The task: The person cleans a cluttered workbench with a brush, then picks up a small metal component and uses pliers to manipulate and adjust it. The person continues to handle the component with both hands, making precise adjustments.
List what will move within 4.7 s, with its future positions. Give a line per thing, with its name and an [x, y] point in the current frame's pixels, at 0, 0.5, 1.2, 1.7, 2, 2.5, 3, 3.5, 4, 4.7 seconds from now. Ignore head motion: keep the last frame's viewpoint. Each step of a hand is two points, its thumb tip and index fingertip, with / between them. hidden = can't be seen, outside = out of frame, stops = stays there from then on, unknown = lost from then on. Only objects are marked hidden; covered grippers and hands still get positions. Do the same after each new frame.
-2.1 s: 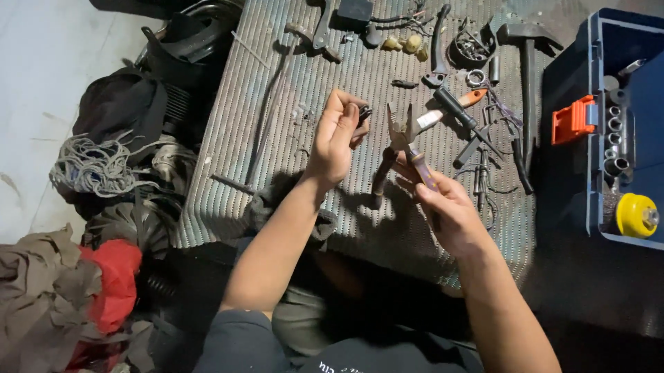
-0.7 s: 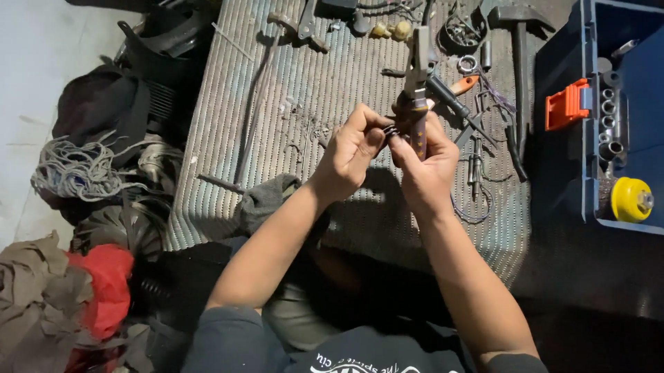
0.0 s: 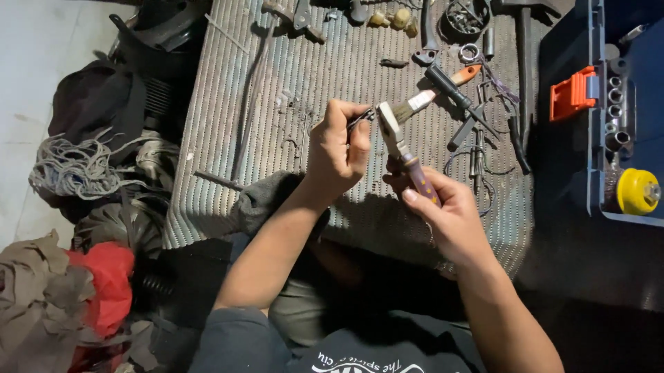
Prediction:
combination pliers with purple and yellow handles: [406, 157] [411, 165] [416, 168] [417, 170] [419, 168] [422, 162] [434, 148] [434, 150] stops
small dark metal component: [364, 116] [368, 119] [374, 125] [378, 126] [379, 124] [374, 114] [382, 127] [384, 127] [385, 130] [372, 115]
left hand: [360, 126]/[363, 116] [367, 127]/[368, 116] [376, 131]/[377, 123] [377, 133]/[378, 124] [378, 131]/[378, 125] [365, 115]/[375, 117] [376, 121]/[385, 123] [378, 126]/[389, 127] [378, 128]/[388, 130] [364, 110]/[374, 112]
right hand: [403, 193]/[402, 181] [404, 205]/[403, 202] [414, 206]/[421, 209] [417, 205]/[430, 211] [420, 200]/[439, 214] [423, 193]/[426, 177] [435, 171]/[442, 156] [436, 170]/[441, 156] [445, 169]/[445, 157] [435, 185]/[437, 163]

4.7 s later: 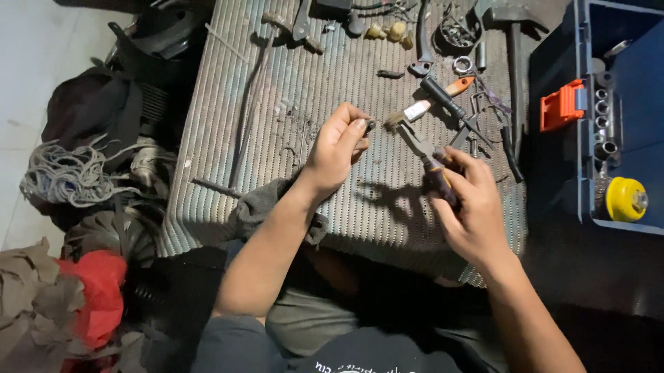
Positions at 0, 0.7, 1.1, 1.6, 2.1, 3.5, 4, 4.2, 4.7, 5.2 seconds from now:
small dark metal component: [369, 125] [374, 126] [375, 129] [374, 129] [374, 131] [366, 129] [375, 143] [377, 142] [382, 139] [382, 138]
left hand: [361, 120]/[371, 122] [368, 134]/[373, 130] [370, 135]/[373, 132] [371, 136]/[374, 133] [369, 138]/[375, 133] [358, 129]/[369, 124] [369, 134]/[384, 137] [372, 133]/[386, 136] stops
right hand: [432, 194]/[433, 172] [436, 185]/[440, 169] [440, 183]/[445, 168] [448, 172]/[446, 164] [442, 195]/[438, 182] [431, 213]/[427, 200] [447, 176]/[449, 164] [451, 175]/[452, 162] [447, 169]/[453, 166] [454, 162]/[458, 167]

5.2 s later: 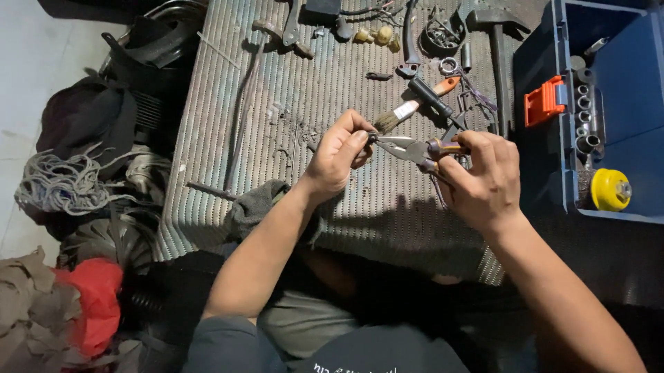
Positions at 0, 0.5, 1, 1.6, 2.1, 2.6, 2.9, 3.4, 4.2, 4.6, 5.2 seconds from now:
combination pliers with purple and yellow handles: [427, 154] [422, 144] [438, 145] [432, 158] [430, 161] [429, 167] [424, 173] [423, 174] [422, 166] [422, 169] [429, 170]
small dark metal component: [371, 137] [365, 130] [367, 133] [375, 149] [376, 151] [378, 150] [378, 153] [377, 150] stops
left hand: [363, 131]/[374, 132] [357, 125]/[367, 126] [358, 131]/[371, 130] [367, 145]/[381, 142] stops
right hand: [443, 158]/[447, 164] [447, 142]/[445, 148] [450, 152]/[455, 150] [439, 171]/[446, 163] [436, 170]/[443, 168] [430, 187]/[429, 179] [428, 199]/[421, 187] [426, 200]/[421, 187] [428, 186]/[431, 180] [429, 188]/[434, 186] [431, 192]/[432, 183]

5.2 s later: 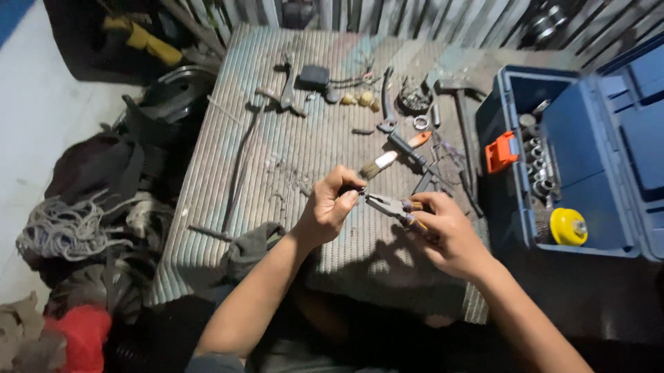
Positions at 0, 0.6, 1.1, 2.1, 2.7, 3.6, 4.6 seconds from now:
combination pliers with purple and yellow handles: [406, 212] [434, 179] [419, 158] [412, 171] [413, 174] stops
small dark metal component: [359, 192] [400, 143] [370, 138] [381, 147] stops
left hand: [352, 192]/[362, 189] [396, 146]/[401, 151] [364, 137]/[373, 134] [374, 146]/[385, 143] [375, 147]/[384, 145] [375, 151]/[384, 149] [372, 145]/[380, 144]
right hand: [408, 232]/[409, 223] [434, 214]/[422, 199] [409, 179]/[403, 170] [411, 187]/[405, 178] [412, 188]/[413, 185] [411, 199]/[404, 191] [411, 192]/[408, 191]

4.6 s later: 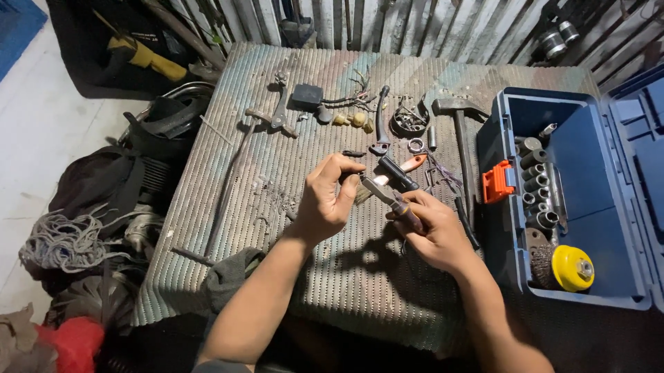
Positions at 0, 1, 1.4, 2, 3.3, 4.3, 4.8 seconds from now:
combination pliers with purple and yellow handles: [396, 205] [401, 190] [403, 189] stops
right hand: [399, 223]/[395, 222] [402, 198]/[406, 194] [407, 198]/[409, 196] [409, 202]/[412, 200] [399, 208]/[405, 205] [406, 199]/[411, 196] [406, 199]/[411, 198]

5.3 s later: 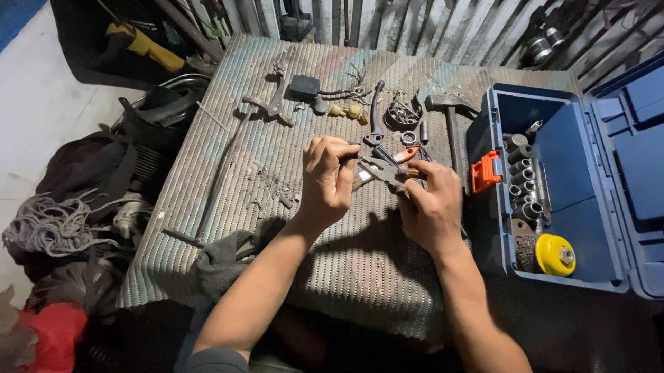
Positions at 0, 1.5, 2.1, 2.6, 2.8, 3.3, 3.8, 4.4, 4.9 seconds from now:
combination pliers with purple and yellow handles: [399, 178] [395, 179] [408, 174] [430, 170] [421, 171] [429, 162] [422, 163] [415, 170] [400, 177]
small dark metal component: [355, 156] [358, 160] [360, 159] [392, 181] [394, 186] [390, 183] [388, 187] [363, 175] [341, 163]
left hand: [352, 158]/[359, 153] [351, 161]/[359, 157] [354, 161]/[363, 156] [384, 180]/[391, 181] [388, 184]/[392, 186] [383, 181]/[392, 180] [397, 193]/[395, 185] [376, 174]/[374, 175] [355, 161]/[355, 164]
right hand: [402, 186]/[404, 185] [400, 188]/[404, 188] [399, 189]/[398, 174] [398, 188]/[404, 176] [394, 191]/[398, 176] [405, 182]/[409, 171] [398, 185]/[399, 182] [396, 191]/[397, 180] [402, 183]/[406, 181]

